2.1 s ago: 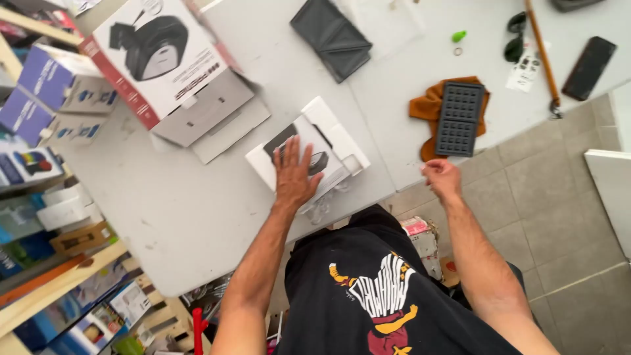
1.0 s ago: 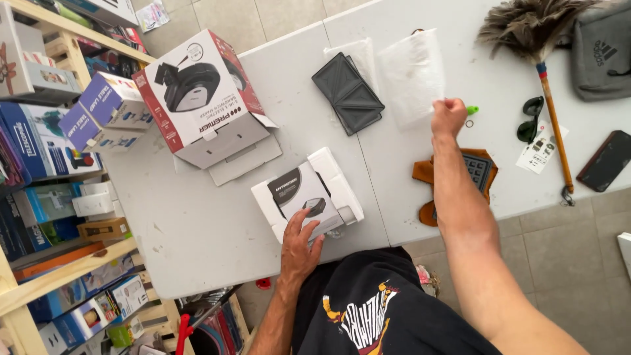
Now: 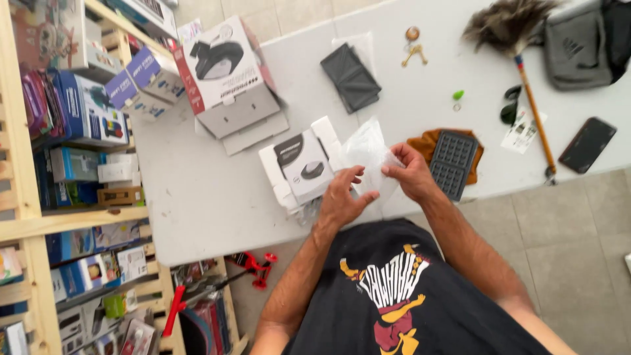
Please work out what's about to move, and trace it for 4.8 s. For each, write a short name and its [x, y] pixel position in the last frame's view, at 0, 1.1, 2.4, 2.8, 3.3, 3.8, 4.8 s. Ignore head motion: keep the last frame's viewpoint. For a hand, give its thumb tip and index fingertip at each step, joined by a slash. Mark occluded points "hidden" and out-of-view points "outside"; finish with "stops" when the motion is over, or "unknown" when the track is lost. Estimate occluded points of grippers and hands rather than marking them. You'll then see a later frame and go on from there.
black waffle plates: [452, 164] [452, 164] [445, 152] [394, 134] [334, 176] [325, 179] [322, 167]
clear bubble wrap bag: [369, 156] [403, 168] [351, 135] [312, 133] [289, 139] [275, 122] [304, 115]
left hand: [378, 194]/[362, 168] [378, 162]/[381, 159] [328, 146]/[327, 151] [293, 140]/[292, 140] [280, 143]/[280, 140] [295, 157]/[295, 157] [273, 140]/[268, 145]
right hand: [380, 168]/[389, 155] [416, 175]/[421, 159] [455, 156]/[451, 146] [400, 138]/[399, 123] [340, 187]/[347, 172] [331, 188]/[338, 173] [326, 170]/[329, 160]

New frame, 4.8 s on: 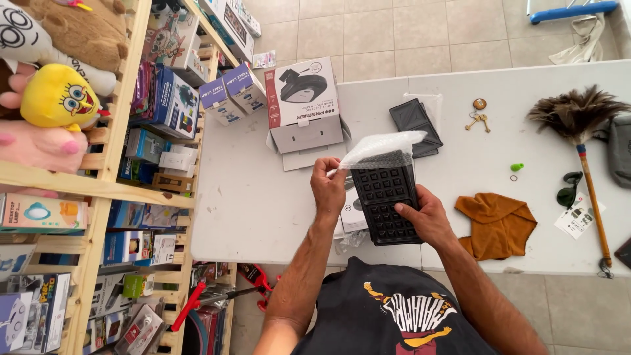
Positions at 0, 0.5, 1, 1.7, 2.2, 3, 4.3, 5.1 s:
black waffle plates: [386, 199] [394, 193] [393, 199] [386, 198] [383, 201] [372, 232] stops
clear bubble wrap bag: [383, 150] [391, 146] [387, 153] [395, 156] [394, 146] [342, 153] [344, 151] [360, 171]
left hand: [346, 165]/[339, 168] [351, 162]/[353, 162] [348, 172]/[349, 173] [345, 168]/[343, 168] [344, 166]/[343, 165] [343, 152]/[351, 146] [339, 166]/[345, 162] [344, 164]/[348, 165]
right hand: [390, 203]/[394, 195] [398, 196]/[402, 190] [396, 201]/[398, 192] [394, 205]/[399, 195] [391, 208]/[397, 198] [375, 233]/[363, 219] [384, 226]/[365, 213] [378, 223]/[361, 214]

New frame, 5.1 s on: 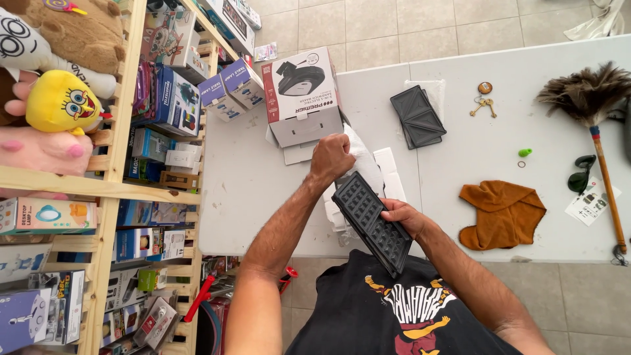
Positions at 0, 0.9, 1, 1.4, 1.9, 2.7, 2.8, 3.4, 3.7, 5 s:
black waffle plates: [373, 223] [375, 212] [376, 212] [382, 207] [387, 199] [381, 199] [379, 201] [378, 223] stops
clear bubble wrap bag: [361, 161] [363, 153] [363, 152] [363, 151] [355, 144] [352, 151] [355, 153] [364, 174] [370, 171] [381, 204]
left hand: [344, 155]/[348, 155] [358, 156]/[344, 160] [359, 156]/[345, 160] [356, 157]/[346, 163] [347, 160]/[348, 161] [361, 184]/[352, 177] [361, 184]/[333, 173] [367, 192]/[366, 198] [364, 195]/[369, 197] [369, 208]/[373, 201]
right hand: [380, 214]/[363, 205] [384, 204]/[370, 196] [384, 204]/[370, 196] [390, 200]/[376, 190] [396, 194]/[387, 184] [389, 195]/[387, 186] [387, 198]/[385, 192] [405, 189]/[403, 185] [404, 204]/[404, 204] [396, 237]/[389, 232]

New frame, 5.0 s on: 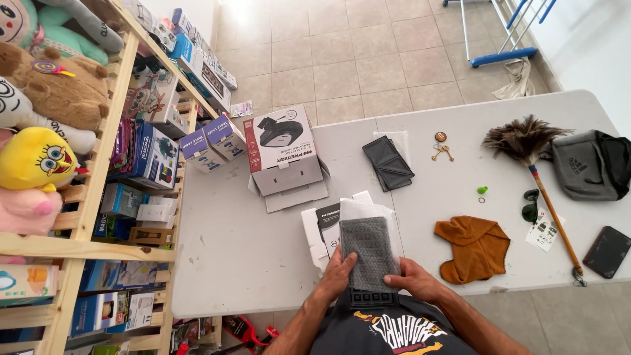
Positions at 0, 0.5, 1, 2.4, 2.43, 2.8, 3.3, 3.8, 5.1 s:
black waffle plates: [369, 260] [361, 258] [361, 269] [356, 217] stops
black triangle sandwich plates: hidden hidden hidden [385, 161] [386, 161] [384, 160] [400, 167] [369, 242] [355, 227]
clear bubble wrap bag: [369, 245] [360, 255] [361, 267] [357, 215] stops
clear bubble wrap bag: hidden hidden hidden [402, 143] [402, 143] [399, 144] [388, 135] hidden [315, 192]
left hand: [354, 251]/[357, 245] [358, 279]/[358, 269] [368, 308]/[365, 303] [355, 302]/[346, 299] [354, 301]/[346, 299] [355, 296]/[347, 293] [356, 261]/[352, 258] [355, 244]/[360, 238] [345, 250]/[336, 225]
right hand: [383, 277]/[376, 274] [386, 266]/[379, 262] [366, 302]/[372, 301] [379, 175]/[403, 161] [379, 175]/[403, 163] [378, 172]/[399, 168] [399, 188]/[399, 176] [363, 262]/[370, 243] [375, 251]/[373, 243]

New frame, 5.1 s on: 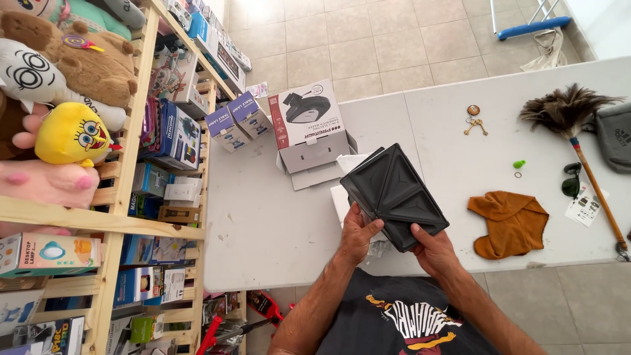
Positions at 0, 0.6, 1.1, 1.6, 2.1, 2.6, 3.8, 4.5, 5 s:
black triangle sandwich plates: [394, 197] [386, 206] [395, 205] [418, 214] [445, 216] [412, 248] [445, 266] [449, 254] [421, 213]
clear bubble wrap bag: [352, 163] [346, 167] [344, 173] [388, 251] [356, 210] [344, 197] [351, 206] [352, 203] [370, 204]
left hand: [384, 220]/[372, 196] [371, 208]/[363, 186] [380, 211]/[370, 185] [382, 221]/[379, 217] [355, 227]/[344, 223] [362, 225]/[362, 200] [368, 232]/[360, 224] [357, 213]/[357, 221] [370, 215]/[369, 212]
right hand: [414, 221]/[411, 214] [403, 238]/[403, 221] [415, 233]/[419, 213] [444, 224]/[451, 208] [470, 234]/[472, 220] [450, 250]/[443, 244] [474, 278]/[469, 260] [478, 267]/[473, 255] [441, 232]/[446, 223]

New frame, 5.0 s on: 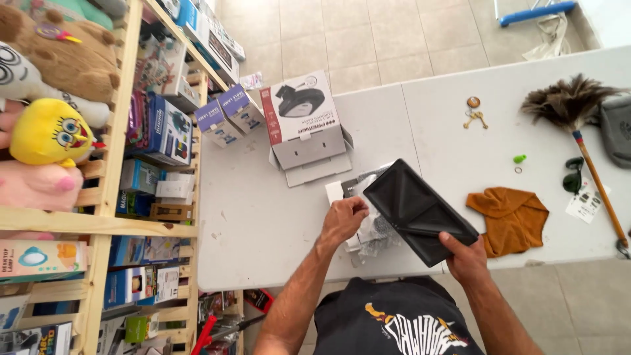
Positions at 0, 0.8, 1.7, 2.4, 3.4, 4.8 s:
black triangle sandwich plates: [421, 212] [415, 219] [412, 232] [408, 221] [388, 214] [395, 262]
clear bubble wrap bag: [368, 202] [378, 181] [363, 182] [361, 181] [360, 187] [395, 259]
left hand: [368, 214]/[367, 211] [360, 185]/[361, 191] [359, 196]/[360, 196] [362, 205]/[365, 196] [389, 220]/[383, 213] [400, 283]/[388, 259]
right hand: [441, 232]/[446, 223] [430, 249]/[434, 226] [441, 238]/[439, 234] [424, 229]/[430, 222] [408, 226]/[409, 218] [392, 289]/[399, 268]

